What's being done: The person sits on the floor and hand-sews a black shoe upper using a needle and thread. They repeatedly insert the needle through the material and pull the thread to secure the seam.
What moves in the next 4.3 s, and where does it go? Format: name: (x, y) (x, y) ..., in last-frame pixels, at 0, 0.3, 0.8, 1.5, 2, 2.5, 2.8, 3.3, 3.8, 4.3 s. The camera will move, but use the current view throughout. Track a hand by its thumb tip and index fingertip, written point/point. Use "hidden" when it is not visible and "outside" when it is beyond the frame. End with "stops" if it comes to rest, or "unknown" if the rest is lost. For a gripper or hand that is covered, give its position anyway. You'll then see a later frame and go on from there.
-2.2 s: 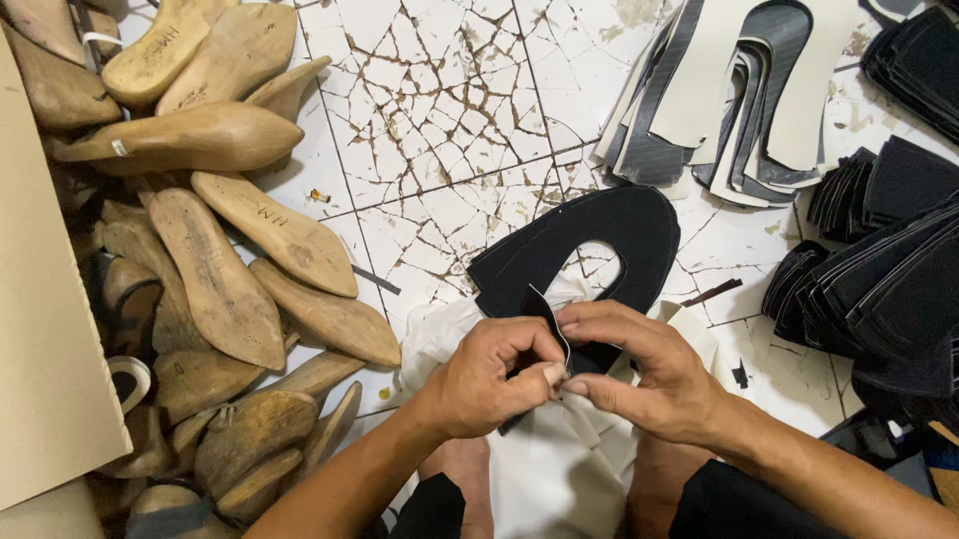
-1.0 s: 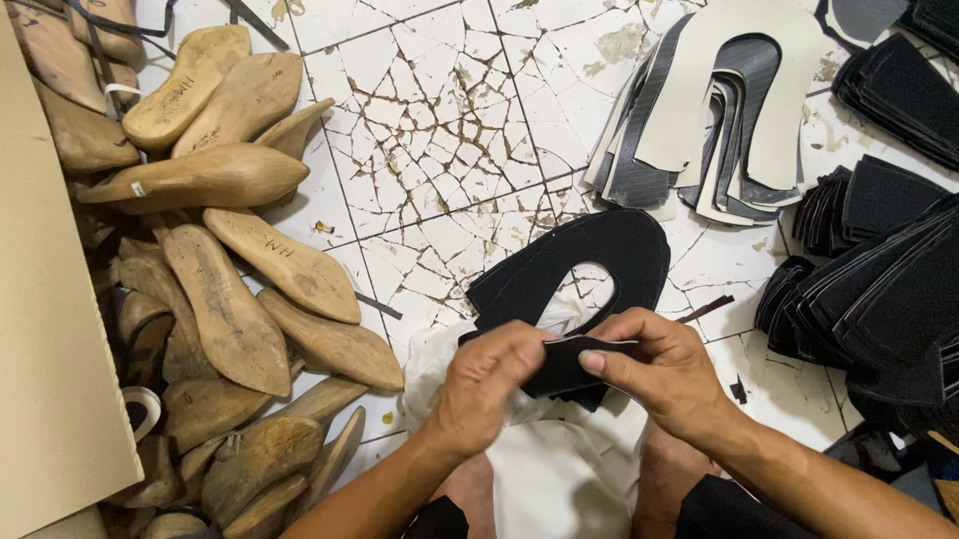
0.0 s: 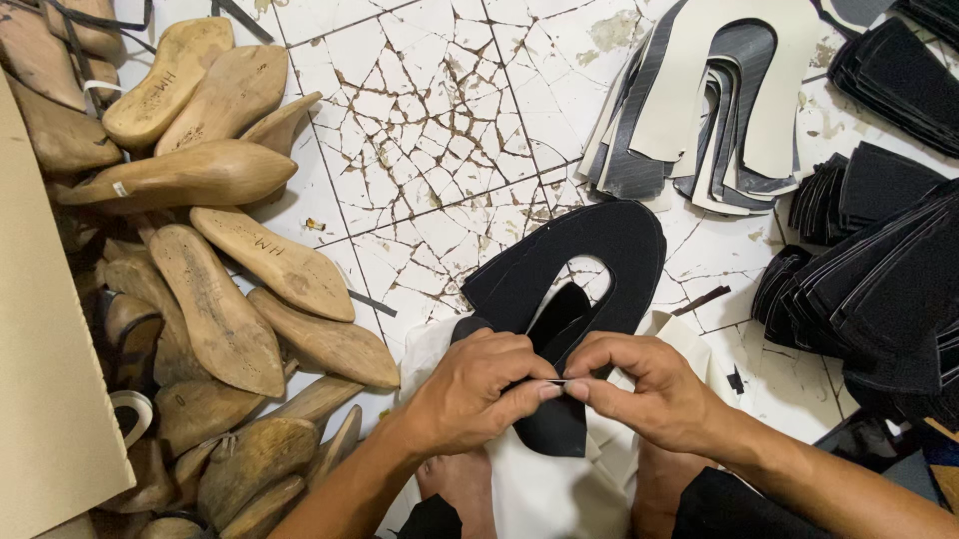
black leather shoe upper: (554, 397) (557, 374) (565, 342) (558, 336) stops
left hand: (552, 396)/(548, 386) (543, 361)/(541, 354) (558, 361)/(564, 353) (555, 365)/(561, 364) (560, 376)/(562, 376) (562, 380)/(561, 380) (563, 378)/(563, 377) (565, 376)/(567, 376) (562, 370)/(564, 370) (564, 367)/(566, 369)
right hand: (583, 390)/(575, 387) (610, 339)/(605, 345) (578, 364)/(571, 340) (581, 375)/(576, 357) (589, 377)/(577, 370) stops

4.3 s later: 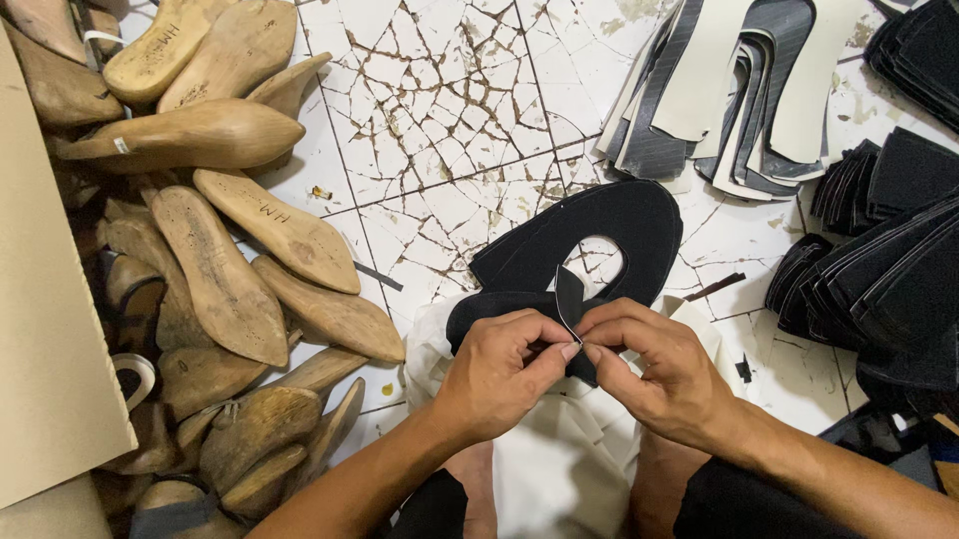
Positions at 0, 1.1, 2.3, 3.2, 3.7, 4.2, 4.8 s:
black leather shoe upper: (563, 317) (572, 320) (554, 350) (541, 357) stops
left hand: (569, 349)/(570, 352) (567, 352)/(565, 351) (560, 345)/(559, 330) (545, 363)/(553, 351) (549, 374)/(555, 365) stops
right hand: (595, 359)/(586, 352) (589, 356)/(588, 345) (585, 343)/(574, 332) (580, 366)/(565, 373) (580, 367)/(565, 374) (580, 372)/(565, 379) (586, 372)/(569, 379)

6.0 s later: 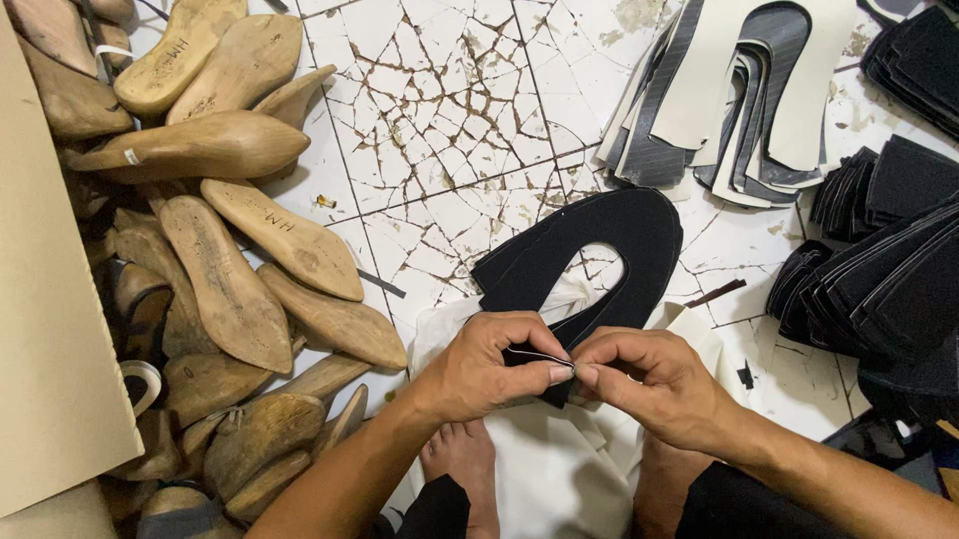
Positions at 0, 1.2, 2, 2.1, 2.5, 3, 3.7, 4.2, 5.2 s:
right hand: (589, 376)/(576, 381) (595, 375)/(581, 375) (600, 372)/(584, 369) (599, 372)/(586, 369) (602, 376)/(586, 374) (603, 379)/(586, 377) (609, 391)/(594, 388) (606, 391)/(593, 390) (605, 388)/(593, 378)

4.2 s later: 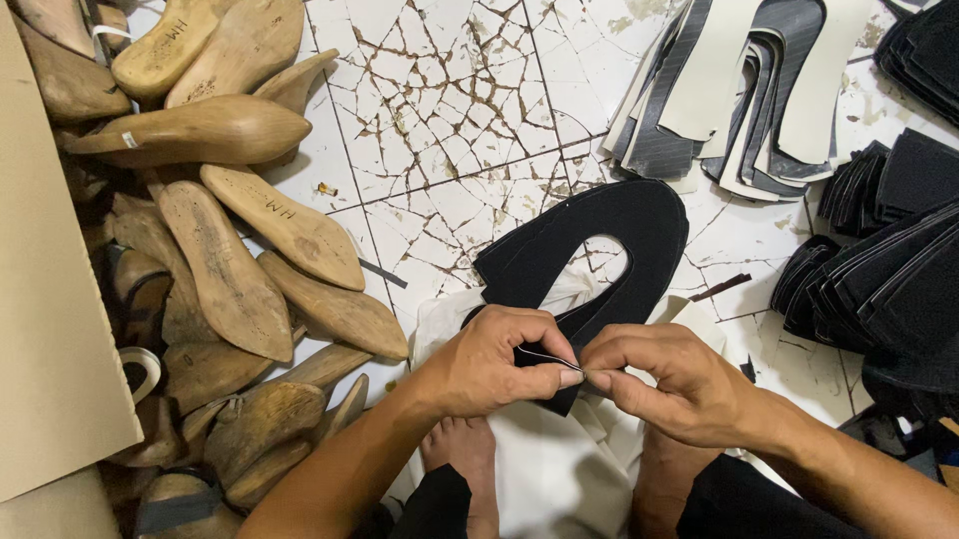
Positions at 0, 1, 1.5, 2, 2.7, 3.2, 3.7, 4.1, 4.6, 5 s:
black leather shoe upper: (551, 365) (554, 363) (558, 363) (554, 363) (554, 360) (554, 360) (557, 362) (556, 361) (559, 361) (587, 351)
left hand: (571, 381)/(566, 373) (574, 376)/(566, 368) (579, 376)/(571, 371) (574, 377)/(569, 368) (575, 371)/(567, 365) (574, 375)/(569, 366) (576, 375)/(571, 364) (574, 377)/(569, 368) (575, 374)/(570, 368) (578, 347)/(561, 333)
right hand: (607, 384)/(593, 383) (606, 381)/(594, 371) (607, 376)/(602, 373) (613, 378)/(601, 380) (603, 375)/(593, 373) (606, 378)/(594, 374) (614, 380)/(599, 373) (612, 379)/(597, 374) (617, 380)/(603, 374) (623, 344)/(619, 343)

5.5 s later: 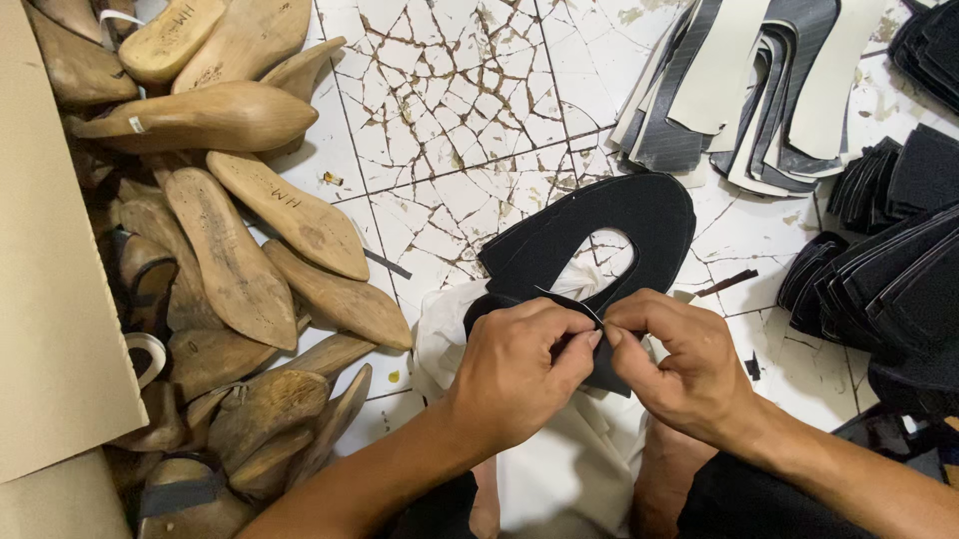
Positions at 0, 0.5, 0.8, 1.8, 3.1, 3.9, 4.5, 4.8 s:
black leather shoe upper: (581, 326) (570, 320) (574, 326) (580, 338) (578, 352) (593, 380) (544, 317) (505, 293)
left hand: (592, 339)/(592, 329) (588, 351)/(577, 345) (585, 354)/(569, 354) (579, 351)/(575, 350) (553, 346)/(556, 350) (580, 353)/(594, 339) (501, 260)/(507, 251) (387, 205)/(393, 198)
right hand: (617, 339)/(614, 332) (604, 342)/(605, 335) (600, 348)/(604, 337) (597, 355)/(600, 345) (602, 353)/(589, 317) (620, 311)/(613, 301) (595, 430)/(567, 364) (595, 352)/(579, 328)

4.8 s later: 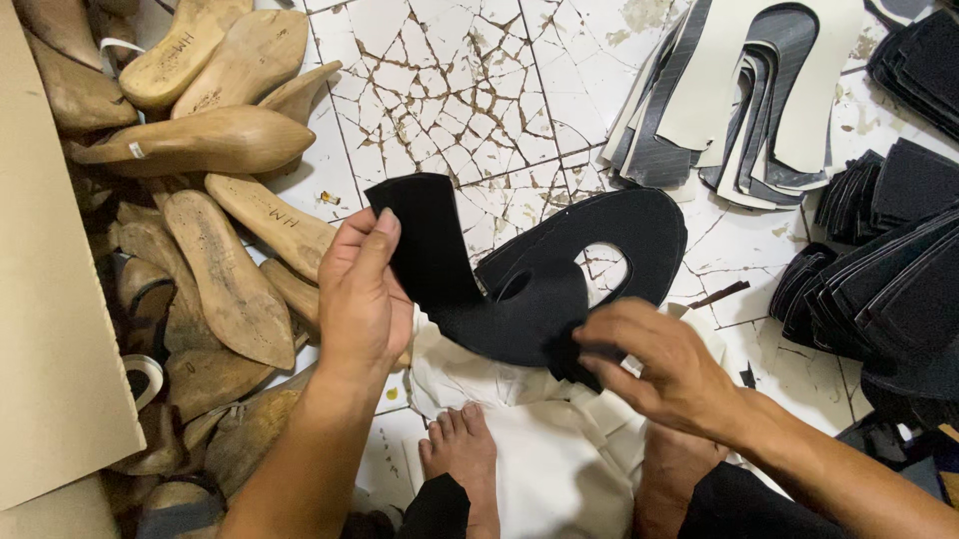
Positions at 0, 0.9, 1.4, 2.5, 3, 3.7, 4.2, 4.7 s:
black leather shoe upper: (502, 307) (564, 360) (550, 383) (550, 390) (550, 392) (556, 389) (577, 332) (554, 311)
left hand: (384, 223)/(390, 215) (546, 334)/(539, 284) (549, 362)/(548, 345) (561, 365)/(554, 356) (563, 364)/(556, 355) (571, 363)/(563, 354) (565, 370)/(558, 370) (553, 324)/(537, 342)
right hand: (593, 364)/(577, 341) (578, 362)/(562, 369) (575, 379)/(559, 361) (588, 370)/(577, 378) (588, 367)/(584, 381) (593, 362)/(592, 373) (647, 321)/(646, 335) (639, 314)/(626, 326)

